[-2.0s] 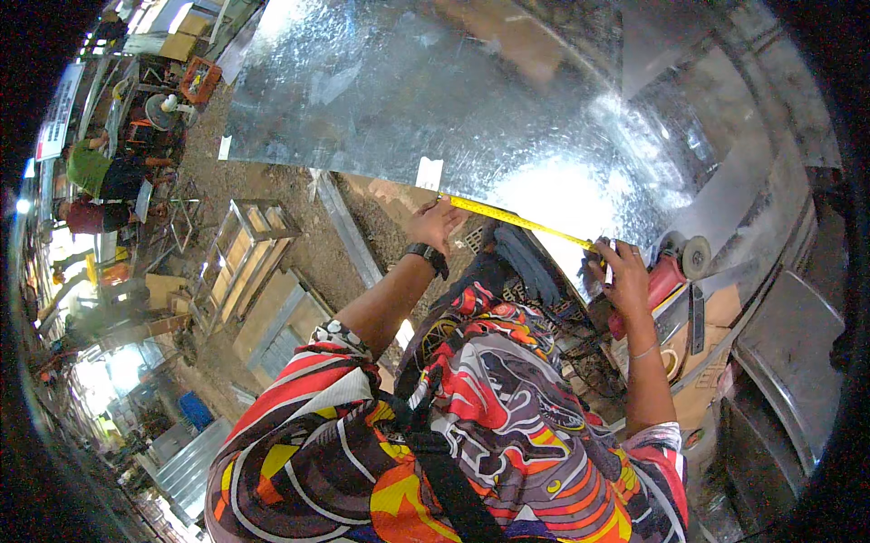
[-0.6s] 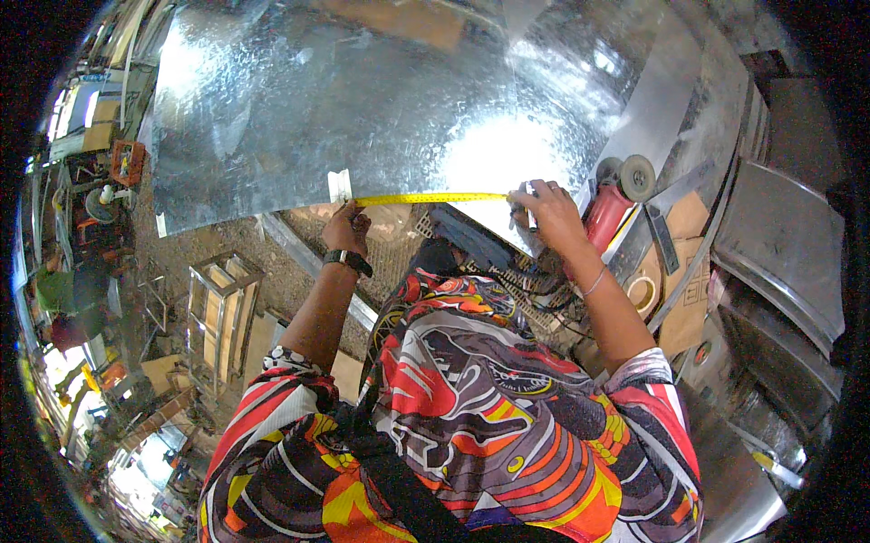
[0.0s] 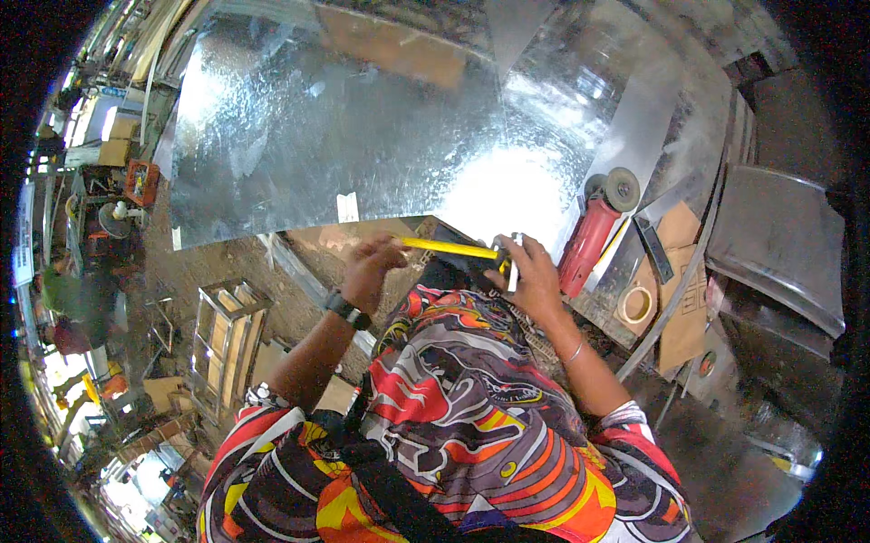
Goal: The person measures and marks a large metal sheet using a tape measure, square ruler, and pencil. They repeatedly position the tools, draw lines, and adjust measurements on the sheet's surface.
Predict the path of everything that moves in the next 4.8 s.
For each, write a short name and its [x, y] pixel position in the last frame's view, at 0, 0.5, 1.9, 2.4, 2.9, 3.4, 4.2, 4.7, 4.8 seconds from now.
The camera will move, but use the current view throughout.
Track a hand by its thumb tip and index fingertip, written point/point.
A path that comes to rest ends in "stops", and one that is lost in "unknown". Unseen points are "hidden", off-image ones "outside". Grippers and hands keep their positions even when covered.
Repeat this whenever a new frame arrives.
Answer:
yellow and black tape measure: [503, 259] [542, 331] [485, 415] [626, 404] [633, 348] [657, 332] [703, 297] [690, 283] [689, 285]
white marker pen: [514, 269] [532, 300] [509, 329] [594, 325] [617, 298] [626, 305] [616, 268] [626, 257] [641, 251]
large shiny metal sheet: [333, 125] [333, 125] [333, 125] [333, 103] [330, 118] [330, 117] [339, 105] stops
left hand: [393, 244]/[395, 242] [455, 275]/[453, 260] [407, 261]/[411, 258] [398, 197]/[406, 203] [390, 202]/[397, 205] [376, 214]/[382, 215] [444, 274]/[440, 274] [442, 262]/[436, 257] [432, 266]/[427, 263]
right hand: [492, 277]/[502, 238] [506, 295]/[535, 268] [492, 312]/[530, 307] [579, 304]/[610, 299] [601, 283]/[627, 274] [610, 287]/[637, 279] [600, 252]/[629, 245] [614, 245]/[637, 236] [627, 240]/[648, 232]

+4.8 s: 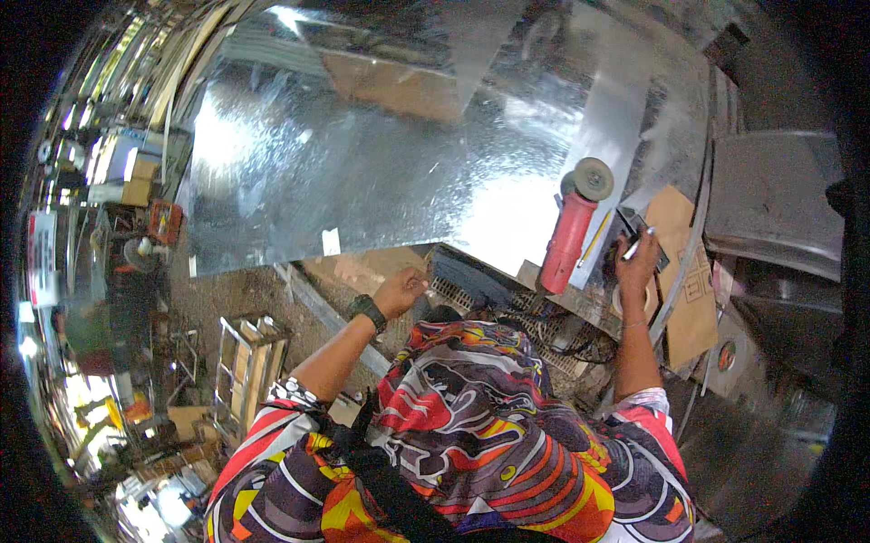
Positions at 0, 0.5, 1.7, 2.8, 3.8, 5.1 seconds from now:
yellow and black tape measure: [625, 248] [652, 230] stops
white marker pen: [635, 246] [661, 218] [521, 343] [474, 263] [580, 315] [652, 300]
steel square ruler with black handle: [635, 224] [644, 218] [487, 258] [452, 195] [568, 265] [690, 231]
roll of masking tape: [621, 301] [621, 301] [621, 301] [621, 301] [621, 301] [635, 279]
large shiny metal sheet: [324, 147] [324, 158] [349, 162] stops
left hand: [425, 286]/[421, 284] [358, 252]/[373, 254] [390, 285]/[400, 278] [433, 267]/[456, 216] [463, 276]/[475, 219] [616, 281]/[625, 260]
right hand: [619, 237]/[639, 225] [651, 209]/[664, 205] [526, 309]/[516, 300] [459, 251]/[457, 251] [567, 285]/[570, 282] [623, 291]/[639, 272]

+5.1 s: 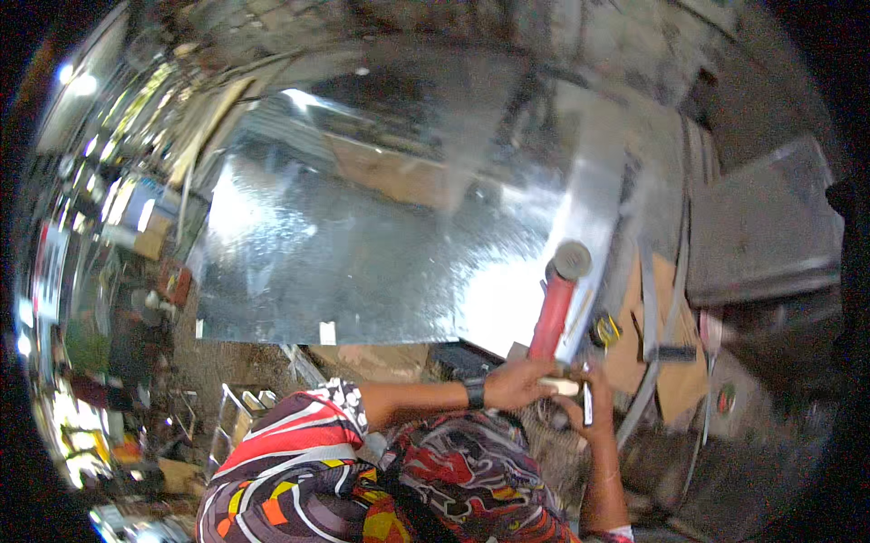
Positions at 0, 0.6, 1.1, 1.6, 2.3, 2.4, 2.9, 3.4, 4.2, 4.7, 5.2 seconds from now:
white marker pen: [587, 402] [466, 387] [469, 395] [470, 332] [466, 326] [462, 327] [456, 321] stops
roll of masking tape: [560, 387] [437, 373] [449, 385] [448, 336] [469, 335] [468, 334] [461, 332] stops
left hand: [547, 387]/[558, 366] [402, 372]/[413, 364] [416, 378]/[416, 378] [404, 334]/[403, 334] [413, 335]/[411, 335] [413, 335]/[410, 334] [410, 334]/[408, 336] [410, 335]/[407, 336] [406, 336]/[405, 333] [407, 336]/[405, 333] [399, 336]/[393, 322]
right hand: [555, 395]/[574, 376] [432, 390]/[440, 370] [440, 391]/[452, 381] [437, 341]/[452, 335] [458, 340]/[477, 325] [457, 340]/[475, 326] [463, 333]/[472, 319] stops

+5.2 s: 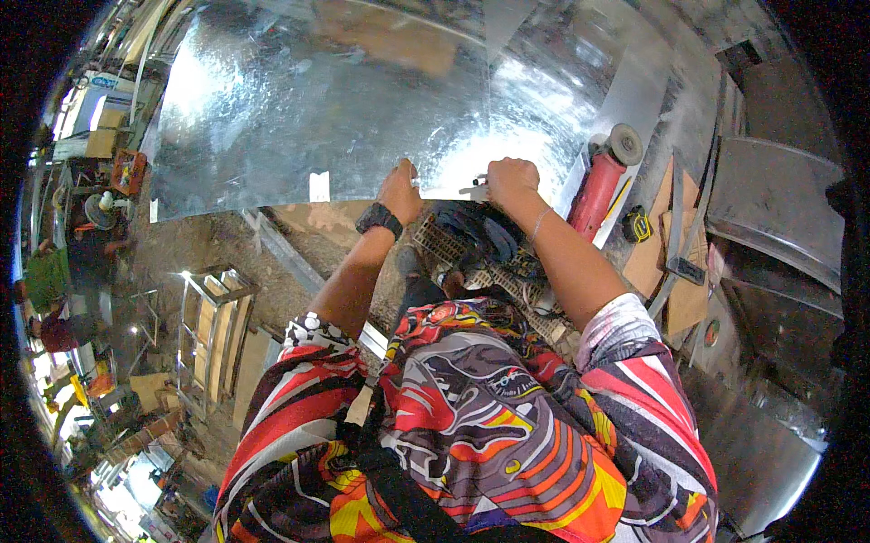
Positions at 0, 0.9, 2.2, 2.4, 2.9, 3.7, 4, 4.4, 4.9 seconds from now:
white marker pen: [481, 181] [489, 178] [497, 185] [507, 180] [522, 173] [507, 191] [542, 214] [587, 246] [681, 264]
roll of masking tape: [480, 193] [494, 196] [501, 200] [522, 202] [525, 213] [506, 235] [500, 278] [563, 249] [657, 229]
large shiny metal sheet: [319, 106] [319, 106] [317, 105] [322, 93] [326, 77] [368, 50] [359, 62] [343, 70] [353, 65]
left hand: [414, 190]/[409, 173] [462, 235]/[479, 197] [482, 187]/[483, 189] [495, 188]/[491, 192] [486, 191]/[482, 186] [467, 198]/[468, 205] [488, 207]/[483, 214] [479, 215]/[464, 206] [484, 214]/[461, 210]
right hand: [490, 192]/[499, 180] [493, 191]/[501, 180] [500, 193]/[507, 185] [502, 190]/[510, 182] [496, 182]/[506, 192] [480, 200]/[486, 207] [477, 236]/[480, 236] [565, 235]/[568, 234] [667, 237]/[673, 233]

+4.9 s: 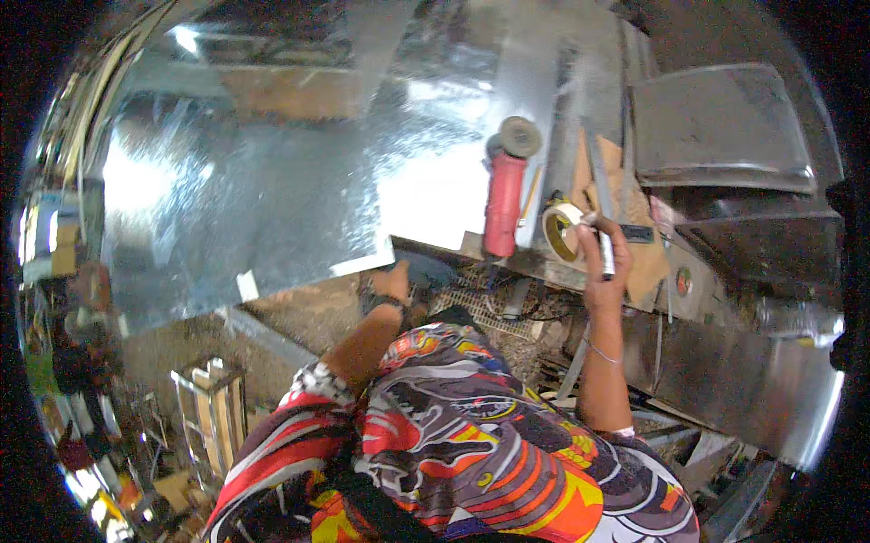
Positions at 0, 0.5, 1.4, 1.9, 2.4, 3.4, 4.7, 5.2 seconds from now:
white marker pen: [606, 252] [562, 259] [506, 267] [534, 284] [504, 249] [574, 234] hidden hidden
steel square ruler with black handle: [602, 190] [602, 190] [602, 190] [602, 190] [602, 190] [602, 190] [582, 204] [325, 241]
roll of masking tape: [565, 231] [560, 251] stops
left hand: [410, 261]/[390, 262] [354, 296]/[342, 259] [395, 249]/[406, 218] [469, 184]/[467, 181] [494, 208]/[491, 198] [579, 267]/[577, 256] [346, 298]/[350, 261] [328, 315]/[331, 260]
right hand: [583, 231]/[589, 224] [538, 265]/[538, 243] [517, 247]/[526, 252] [532, 284]/[540, 282] [499, 262]/[504, 257] [571, 234]/[576, 236] [577, 247]/[575, 241] [355, 289]/[357, 286]

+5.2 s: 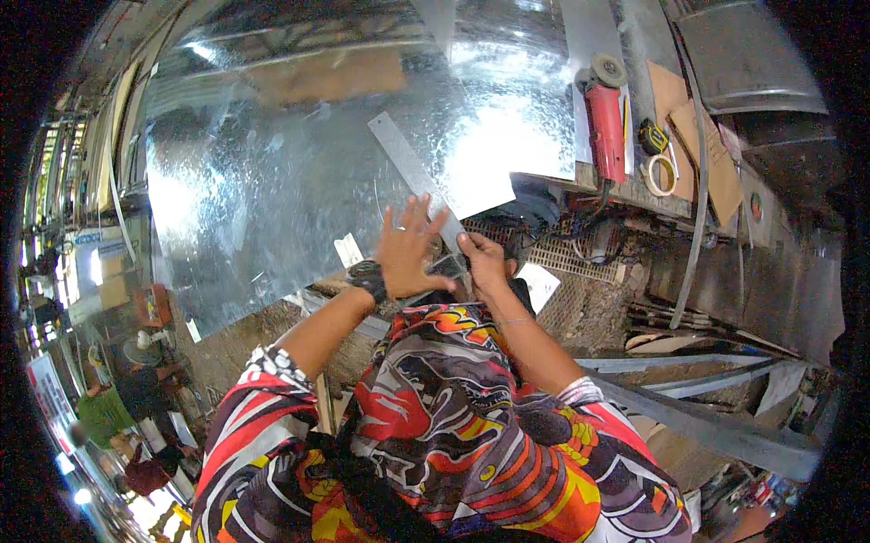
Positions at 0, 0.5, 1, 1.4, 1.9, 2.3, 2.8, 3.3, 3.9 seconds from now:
steel square ruler with black handle: [427, 190] [427, 182] [427, 177] [424, 176] [423, 176] [427, 182] [426, 170] stops
yellow and black pencil: [624, 122] [624, 122] [624, 122] [624, 122] [624, 122] [624, 122] [607, 165] [581, 220] [479, 243]
right hand: [459, 241]/[458, 239] [454, 235]/[451, 234] [449, 236]/[447, 228] [448, 239]/[447, 230] [447, 239]/[445, 229] [505, 213]/[502, 218] [620, 128]/[635, 132] [578, 230]/[579, 221] [477, 244]/[475, 231]

